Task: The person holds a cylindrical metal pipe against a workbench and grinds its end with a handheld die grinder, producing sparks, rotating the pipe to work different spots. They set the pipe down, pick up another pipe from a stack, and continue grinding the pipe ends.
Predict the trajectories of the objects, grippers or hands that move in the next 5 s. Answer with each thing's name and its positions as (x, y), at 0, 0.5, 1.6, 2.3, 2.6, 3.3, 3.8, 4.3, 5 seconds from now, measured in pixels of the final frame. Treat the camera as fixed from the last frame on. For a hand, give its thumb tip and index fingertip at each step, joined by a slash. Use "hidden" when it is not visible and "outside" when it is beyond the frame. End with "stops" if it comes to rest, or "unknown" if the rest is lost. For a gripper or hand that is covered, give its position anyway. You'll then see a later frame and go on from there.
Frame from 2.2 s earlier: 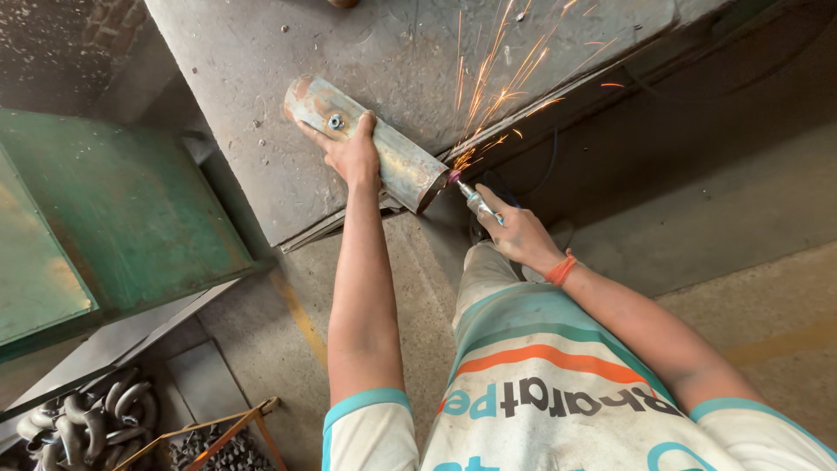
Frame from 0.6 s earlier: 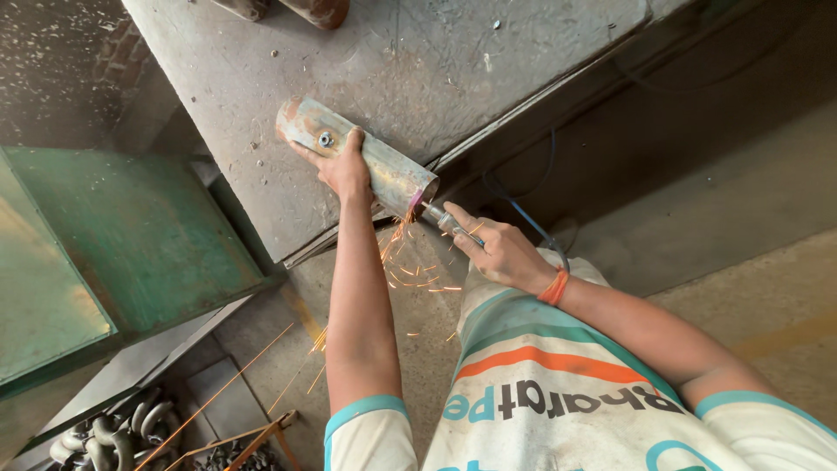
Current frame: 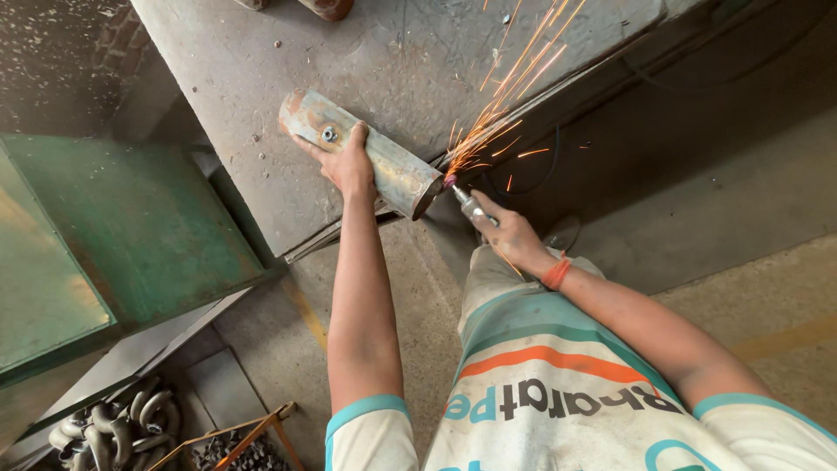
grey metal pipe with a nut fitting: (361, 153) (355, 167) (357, 188) (363, 183) (361, 178) (359, 182) (360, 182) (362, 180) (366, 172)
die grinder with pink wheel: (472, 207) (417, 233) (454, 214) (454, 210) (452, 205) (440, 213) (439, 214) (435, 216) (430, 220)
left hand: (364, 128)/(288, 137) (357, 149)/(299, 156) (354, 178)/(318, 196) (361, 170)/(323, 184) (359, 170)/(322, 181) (353, 174)/(322, 174) (352, 174)/(322, 174) (356, 170)/(323, 173) (368, 159)/(318, 172)
right hand: (472, 216)/(470, 190) (427, 246)/(418, 222) (459, 228)/(457, 199) (457, 223)/(459, 197) (455, 218)/(458, 193) (444, 226)/(442, 200) (443, 225)/(441, 200) (441, 227)/(437, 202) (436, 232)/(430, 205)

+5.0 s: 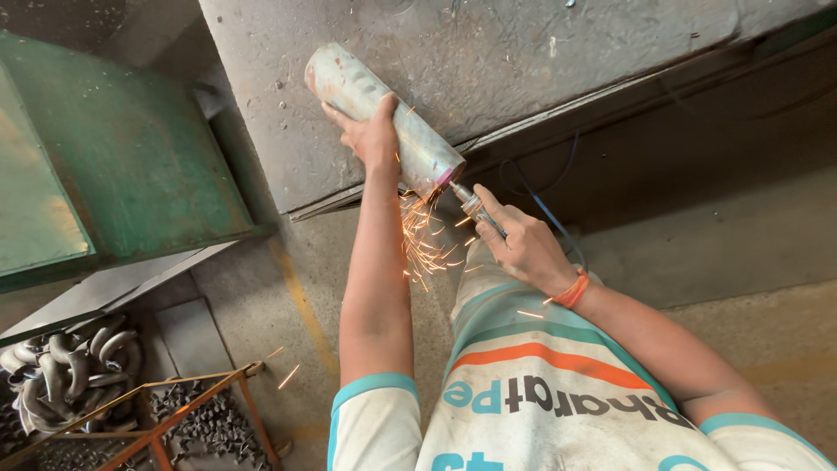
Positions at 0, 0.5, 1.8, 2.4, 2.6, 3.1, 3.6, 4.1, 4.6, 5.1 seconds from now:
grey metal pipe with a nut fitting: (385, 119) (389, 116) (407, 110) (413, 90) (416, 94) (419, 117) stops
die grinder with pink wheel: (473, 205) (466, 214) (580, 167) (578, 198) (565, 205) (539, 199) (532, 182) (528, 183) (523, 193) (517, 203)
left hand: (392, 100)/(317, 105) (403, 95)/(317, 95) (414, 120)/(452, 70) (425, 56)/(334, 51) (427, 71)/(347, 77) (429, 95)/(346, 102) (430, 91)/(344, 94) stops
right hand: (479, 225)/(478, 183) (475, 236)/(471, 195) (576, 187)/(598, 149) (580, 215)/(576, 201) (567, 223)/(568, 194) (541, 220)/(540, 176) (534, 204)/(530, 164) (532, 204)/(529, 167) (527, 210)/(524, 173) (523, 219)/(516, 184)

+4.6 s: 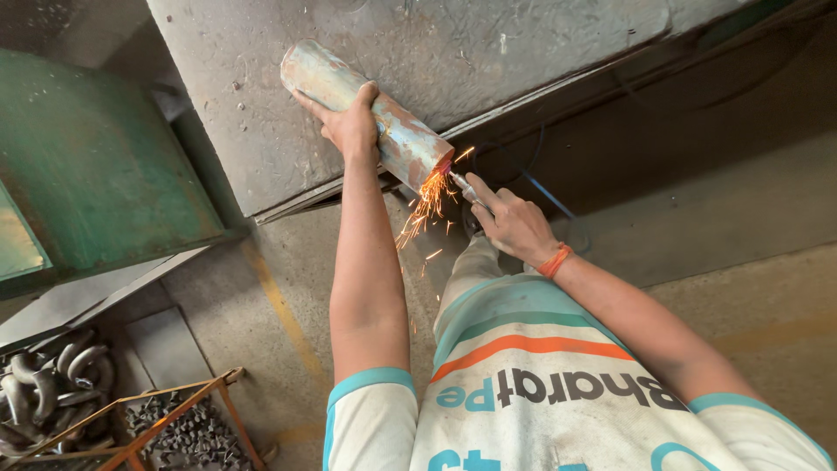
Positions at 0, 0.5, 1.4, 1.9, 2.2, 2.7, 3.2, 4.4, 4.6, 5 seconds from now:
die grinder with pink wheel: (471, 192) (465, 202) (463, 197) (455, 202) (452, 199) (455, 190) (469, 174) (478, 178) (485, 174) (469, 186)
right hand: (476, 209)/(470, 173) (471, 218)/(463, 183) (469, 211)/(463, 178) (460, 214)/(452, 180) (457, 213)/(450, 179) (463, 205)/(454, 173) (477, 189)/(470, 156) (484, 191)/(481, 154) (491, 192)/(490, 157) (476, 205)/(471, 165)

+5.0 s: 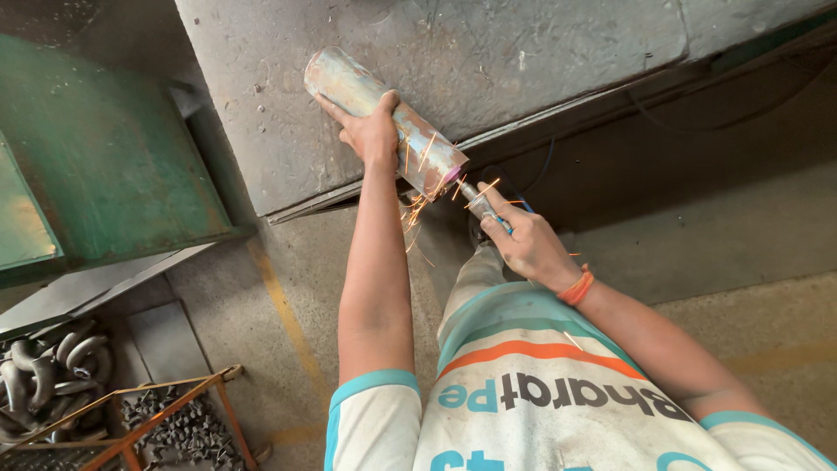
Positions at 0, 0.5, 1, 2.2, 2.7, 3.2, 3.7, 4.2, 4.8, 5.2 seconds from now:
die grinder with pink wheel: (480, 204) (460, 225) (465, 223) (497, 190) (500, 186) (490, 200) (500, 192) (501, 196) (491, 207) (490, 206)
right hand: (486, 222)/(483, 184) (468, 243)/(459, 203) (470, 235)/(463, 203) (500, 201)/(502, 167) (503, 199)/(503, 164) (495, 218)/(493, 179) (505, 208)/(503, 170) (508, 213)/(507, 179) (495, 221)/(492, 182) (494, 219)/(491, 180)

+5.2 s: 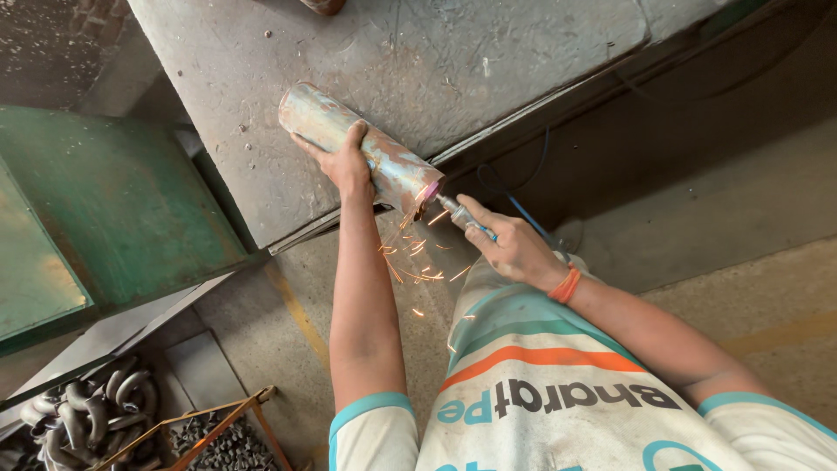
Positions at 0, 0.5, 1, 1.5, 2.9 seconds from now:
die grinder with pink wheel: (462, 216) (474, 209) (474, 203) (464, 211) (473, 196)
left hand: (362, 122)/(288, 131) (361, 121)/(287, 129) (359, 119)/(285, 129) (360, 124)/(289, 132) (346, 111)/(275, 121)
right hand: (466, 228)/(459, 190) (477, 219)/(474, 193) (474, 210)/(471, 183) (470, 225)/(466, 190) (476, 210)/(475, 178)

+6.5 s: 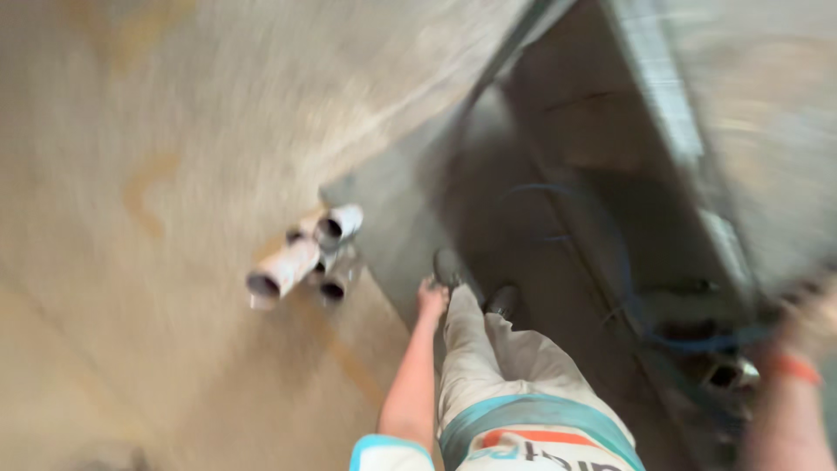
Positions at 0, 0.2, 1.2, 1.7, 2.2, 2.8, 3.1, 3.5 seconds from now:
die grinder with pink wheel: (808, 294) outside outside outside outside (729, 334) (698, 320) (733, 320)
rusty mottled metal pipe: hidden hidden outside outside (798, 108) (791, 114) (770, 128) (777, 131)
left hand: (446, 278)/(436, 262) (496, 273)/(488, 251) outside outside outside outside (835, 126)/outside outside
right hand: (800, 283)/outside (818, 272)/outside outside outside outside (730, 346)/(733, 317) (675, 333)/(724, 312) (702, 323)/(766, 309)

